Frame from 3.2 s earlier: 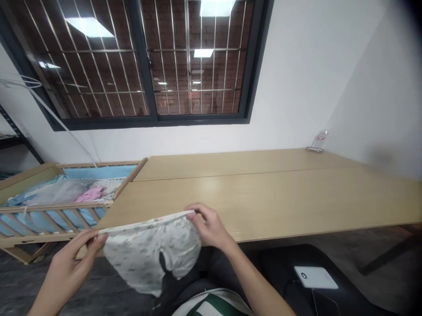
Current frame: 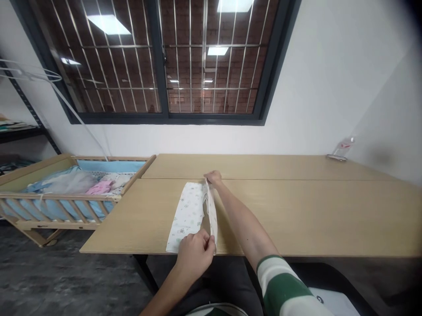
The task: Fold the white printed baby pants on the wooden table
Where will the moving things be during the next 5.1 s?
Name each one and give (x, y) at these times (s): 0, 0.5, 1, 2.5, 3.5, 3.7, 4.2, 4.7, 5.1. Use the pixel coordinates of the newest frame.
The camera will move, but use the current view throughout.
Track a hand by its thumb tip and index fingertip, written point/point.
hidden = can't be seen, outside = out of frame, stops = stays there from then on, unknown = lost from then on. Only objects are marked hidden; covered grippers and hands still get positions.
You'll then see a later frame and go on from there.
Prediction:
white printed baby pants: (196, 213) (188, 217) (185, 218) (188, 218) (203, 219) (207, 224) (208, 210) (211, 208) (207, 212)
left hand: (209, 236)/(208, 247) (170, 241)/(168, 255) (164, 244)/(162, 255) (189, 266)/(190, 249) (187, 257)/(198, 256) (192, 264)/(202, 261) (198, 191)/(197, 190) (206, 201)/(203, 196) (214, 240)/(209, 228)
right hand: (205, 176)/(207, 177) (190, 179)/(192, 177) (186, 184)/(186, 185) (188, 192)/(187, 185) (217, 260)/(203, 250) (223, 262)/(209, 259) (214, 194)/(214, 190) (212, 188)/(212, 183) (189, 229)/(178, 217)

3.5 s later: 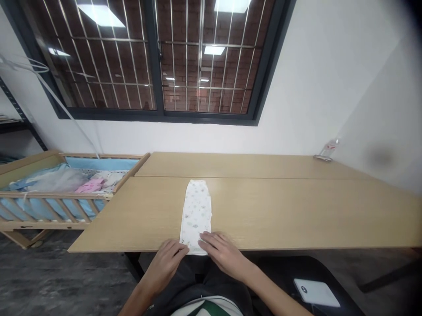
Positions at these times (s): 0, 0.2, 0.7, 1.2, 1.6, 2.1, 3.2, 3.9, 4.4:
white printed baby pants: (196, 215) (199, 219) (201, 206) (204, 205) (200, 207) (200, 207) (198, 203) (197, 195) (198, 196)
left hand: (180, 253)/(191, 252) (185, 259)/(194, 256) (192, 188)/(191, 187) (200, 198)/(197, 193) (207, 236)/(202, 224) (203, 240)/(199, 224) (184, 211)/(185, 214) (187, 191)/(184, 193) (197, 198)/(195, 188)
right hand: (210, 254)/(196, 245) (215, 256)/(202, 253) (207, 191)/(208, 187) (206, 185)/(206, 181) (183, 225)/(172, 214) (189, 206)/(183, 197) (206, 220)/(200, 211) (204, 191)/(207, 190) (196, 200)/(193, 186)

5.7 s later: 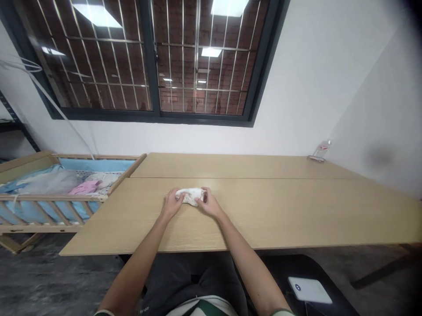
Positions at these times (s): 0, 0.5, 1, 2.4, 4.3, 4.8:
white printed baby pants: (191, 195) (190, 199) (191, 203) (191, 204) hidden (107, 292)
left hand: (184, 193)/(182, 190) (185, 197)/(178, 195) (191, 211)/(183, 205) (191, 216)/(184, 205) unknown
right hand: (196, 198)/(200, 188) (197, 187)/(203, 181) (195, 187)/(196, 182) (197, 186)/(198, 179) unknown

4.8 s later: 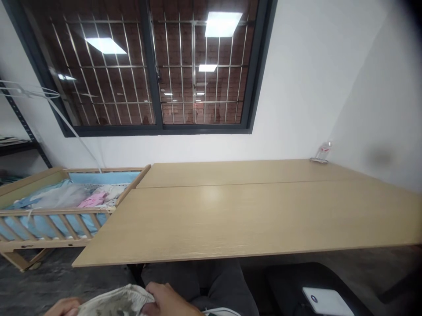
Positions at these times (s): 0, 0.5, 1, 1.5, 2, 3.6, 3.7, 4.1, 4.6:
white printed baby pants: (117, 303) (151, 260) (197, 235) (198, 239) (199, 231) (195, 218) (195, 219) (185, 221) (176, 226)
right hand: (143, 312)/(141, 303) (186, 229)/(181, 228) (214, 200)/(208, 199) (211, 213)/(208, 205) (209, 204)/(208, 197) (212, 192)/(211, 192) (211, 190)/(211, 190) (195, 182)/(197, 180) (182, 190)/(181, 187)

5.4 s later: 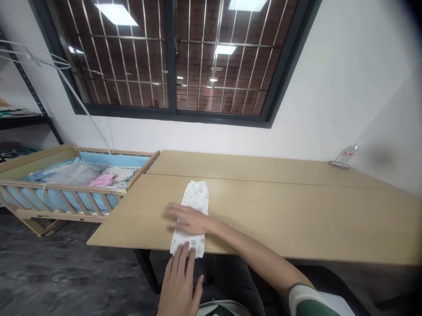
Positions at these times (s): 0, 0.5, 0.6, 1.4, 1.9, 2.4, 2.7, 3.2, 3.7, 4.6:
white printed baby pants: (193, 214) (193, 214) (193, 214) (198, 219) (204, 224) (214, 221) (206, 210) stops
left hand: (195, 271)/(196, 250) (193, 271)/(195, 250) (195, 270)/(195, 249) (168, 252)/(180, 249) (177, 262)/(187, 259) (192, 213)/(193, 214) (197, 187)/(196, 190) (215, 232)/(207, 219) (216, 239)/(210, 223) (195, 226)/(197, 222)

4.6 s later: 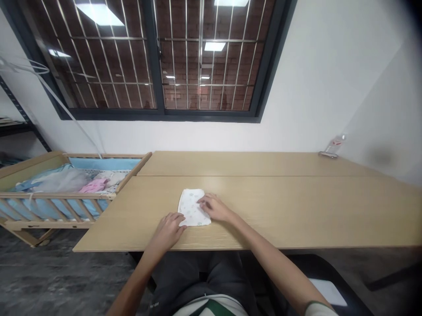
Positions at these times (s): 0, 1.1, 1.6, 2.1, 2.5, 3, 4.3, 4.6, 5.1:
white printed baby pants: (193, 209) (196, 198) (198, 198) (195, 198) (195, 196) (195, 197) (199, 202) (198, 202) (195, 201)
left hand: (184, 225)/(187, 221) (186, 192)/(186, 191) (188, 191)/(185, 183) (198, 199)/(192, 189) (196, 201)/(189, 187) (189, 203)/(191, 193) (190, 196)/(191, 198) (206, 220)/(199, 206) (207, 225)/(202, 212)
right hand: (200, 207)/(197, 202) (205, 189)/(205, 193) (208, 189)/(209, 185) (194, 201)/(194, 190) (197, 201)/(203, 187) (203, 203)/(200, 190) (205, 196)/(206, 191) (202, 195)/(201, 188) (191, 212)/(184, 205)

